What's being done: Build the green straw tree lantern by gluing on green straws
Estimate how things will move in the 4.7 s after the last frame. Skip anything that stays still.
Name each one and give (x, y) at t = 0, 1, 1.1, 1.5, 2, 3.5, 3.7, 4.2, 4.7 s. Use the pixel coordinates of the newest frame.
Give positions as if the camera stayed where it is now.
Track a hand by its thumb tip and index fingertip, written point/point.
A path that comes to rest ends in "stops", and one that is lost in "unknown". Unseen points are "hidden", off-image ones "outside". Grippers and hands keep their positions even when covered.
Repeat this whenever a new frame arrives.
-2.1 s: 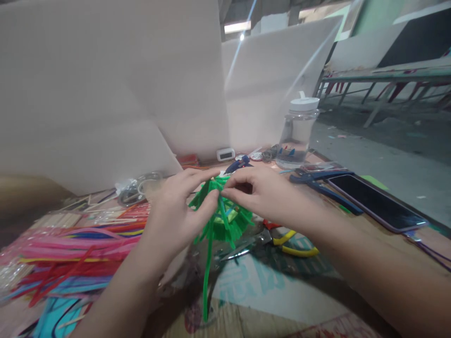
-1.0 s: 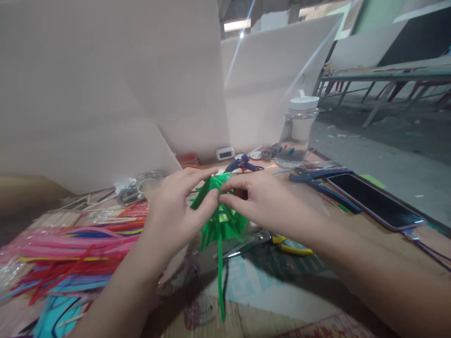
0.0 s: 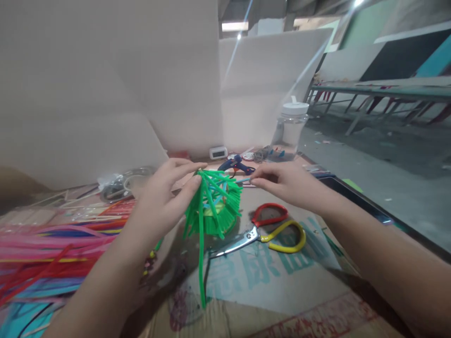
small dark metal snips: hidden hidden hidden (225, 171) (219, 181) (222, 181) (222, 181) (224, 178) (225, 178)
left hand: (201, 177)/(207, 168) (201, 180)/(208, 168) (202, 182)/(208, 169) (202, 179)/(207, 167) (205, 185)/(213, 168) (209, 188)/(217, 169) (208, 188)/(217, 168) (206, 185)/(213, 165) (205, 181)/(216, 164)
right hand: (251, 181)/(252, 186) (255, 157)/(247, 153) (245, 159)/(235, 149) (226, 175)/(214, 165) (229, 184)/(217, 176) (231, 183)/(218, 177) (231, 183)/(218, 179) (235, 178)/(221, 171) (234, 179)/(221, 172)

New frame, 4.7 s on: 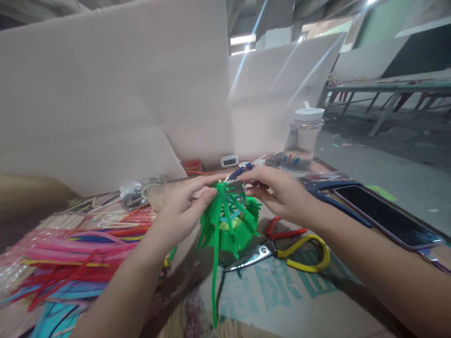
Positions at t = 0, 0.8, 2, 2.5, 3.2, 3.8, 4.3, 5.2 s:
green straw tree lantern: (229, 219) (229, 218) (231, 219) (233, 219) (233, 220) (233, 218) (227, 217) (218, 233)
long green straw: (216, 257) (216, 257) (214, 257) (212, 256) (213, 257) (213, 255) (222, 259) (246, 256)
left hand: (218, 192)/(227, 175) (219, 193)/(229, 177) (222, 200)/(231, 177) (224, 200)/(234, 180) (225, 200)/(233, 179) (223, 201)/(231, 179) (219, 190)/(222, 179) (213, 200)/(212, 187)
right hand: (247, 189)/(233, 182) (244, 193)/(230, 188) (246, 192)/(233, 189) (248, 192)/(237, 188) (251, 190)/(237, 184) (245, 194)/(234, 193) (257, 185)/(254, 182) (272, 191)/(272, 192)

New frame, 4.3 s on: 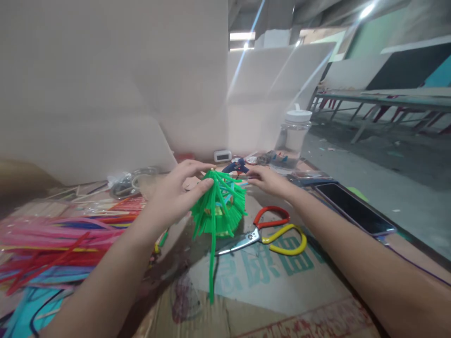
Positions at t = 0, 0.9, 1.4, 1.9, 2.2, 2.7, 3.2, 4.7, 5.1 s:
green straw tree lantern: (219, 204) (210, 219) (209, 222) (208, 221) (208, 221) (208, 221) (212, 223) (217, 223) (213, 217)
long green straw: (213, 240) (234, 239) (236, 246) (236, 254) (240, 248) (230, 255) (231, 255) (227, 262) (224, 254)
left hand: (213, 178)/(216, 169) (207, 186)/(206, 176) stops
right hand: (248, 180)/(245, 177) (261, 184)/(261, 185) (244, 201)/(256, 210) (222, 222)/(229, 233) (224, 220)/(230, 231) (220, 225)/(227, 236) (234, 208)/(235, 207) (227, 220)/(230, 222) (235, 196)/(238, 212)

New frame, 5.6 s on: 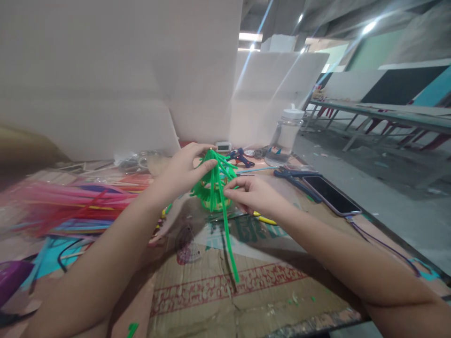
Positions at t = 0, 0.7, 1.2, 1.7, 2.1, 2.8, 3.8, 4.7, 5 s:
green straw tree lantern: (214, 182) (225, 180) (221, 178) (219, 173) stops
long green straw: (225, 219) (232, 208) (230, 205) (221, 202) (186, 216) (177, 214) stops
blue hot glue gun: (239, 155) (239, 155) (238, 156) (256, 147) (270, 151) (255, 172) (252, 174) stops
left hand: (216, 160)/(216, 149) (223, 198)/(234, 197) (220, 198)/(229, 187) (216, 193)/(223, 184) (210, 184)/(213, 175) (208, 181)/(206, 180) stops
right hand: (222, 193)/(222, 197) (255, 170)/(256, 170) (239, 164)/(241, 158) (248, 157)/(249, 158) (256, 163)/(257, 165) (242, 185)/(248, 180) (238, 186)/(237, 175) (239, 186)/(245, 181) (239, 185)/(241, 175)

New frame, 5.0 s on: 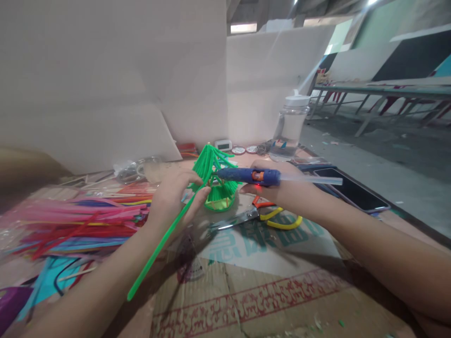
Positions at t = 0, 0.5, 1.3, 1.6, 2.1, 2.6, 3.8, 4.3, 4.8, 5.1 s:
long green straw: (168, 232) (168, 232) (215, 214) (216, 209) (208, 219) (209, 213) (200, 225) (207, 211) (211, 212) (211, 213)
blue hot glue gun: (254, 177) (267, 156) (240, 150) stops
left hand: (205, 190)/(202, 186) (205, 190)/(202, 187) (206, 192)/(207, 187) (197, 188)/(199, 183) (217, 182)/(217, 152) (216, 187)/(217, 161) (212, 187)/(217, 160) (208, 178)/(216, 163) (203, 181)/(214, 166) (203, 181)/(214, 166)
right hand: (240, 189)/(241, 177) (247, 171)/(251, 176) (236, 159)/(241, 158) (242, 158)/(247, 154) (235, 174)/(233, 174) (220, 181)/(220, 183) (215, 176)/(222, 184) (215, 177)/(221, 185) (215, 179)/(222, 187) (215, 180)/(223, 189)

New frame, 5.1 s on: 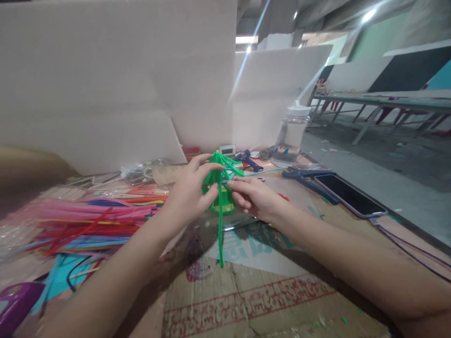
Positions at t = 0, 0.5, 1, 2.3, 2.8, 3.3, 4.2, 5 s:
red and yellow handled scissors: (252, 221) (252, 221) (252, 221) (252, 221) (252, 221) (252, 221) (275, 211) (266, 200)
left hand: (213, 183)/(223, 170) (219, 185)/(224, 170) (218, 183)/(225, 171) (218, 181)/(221, 169) (213, 177)/(218, 169) (210, 176)/(217, 167) (204, 172)/(209, 157) (207, 173)/(212, 158)
right hand: (225, 182)/(232, 191) (225, 182)/(232, 191) (226, 182)/(235, 193) (236, 175)/(237, 185) (266, 201)/(262, 201) (251, 183)/(245, 177) (287, 216)/(274, 211) (270, 210)/(267, 205)

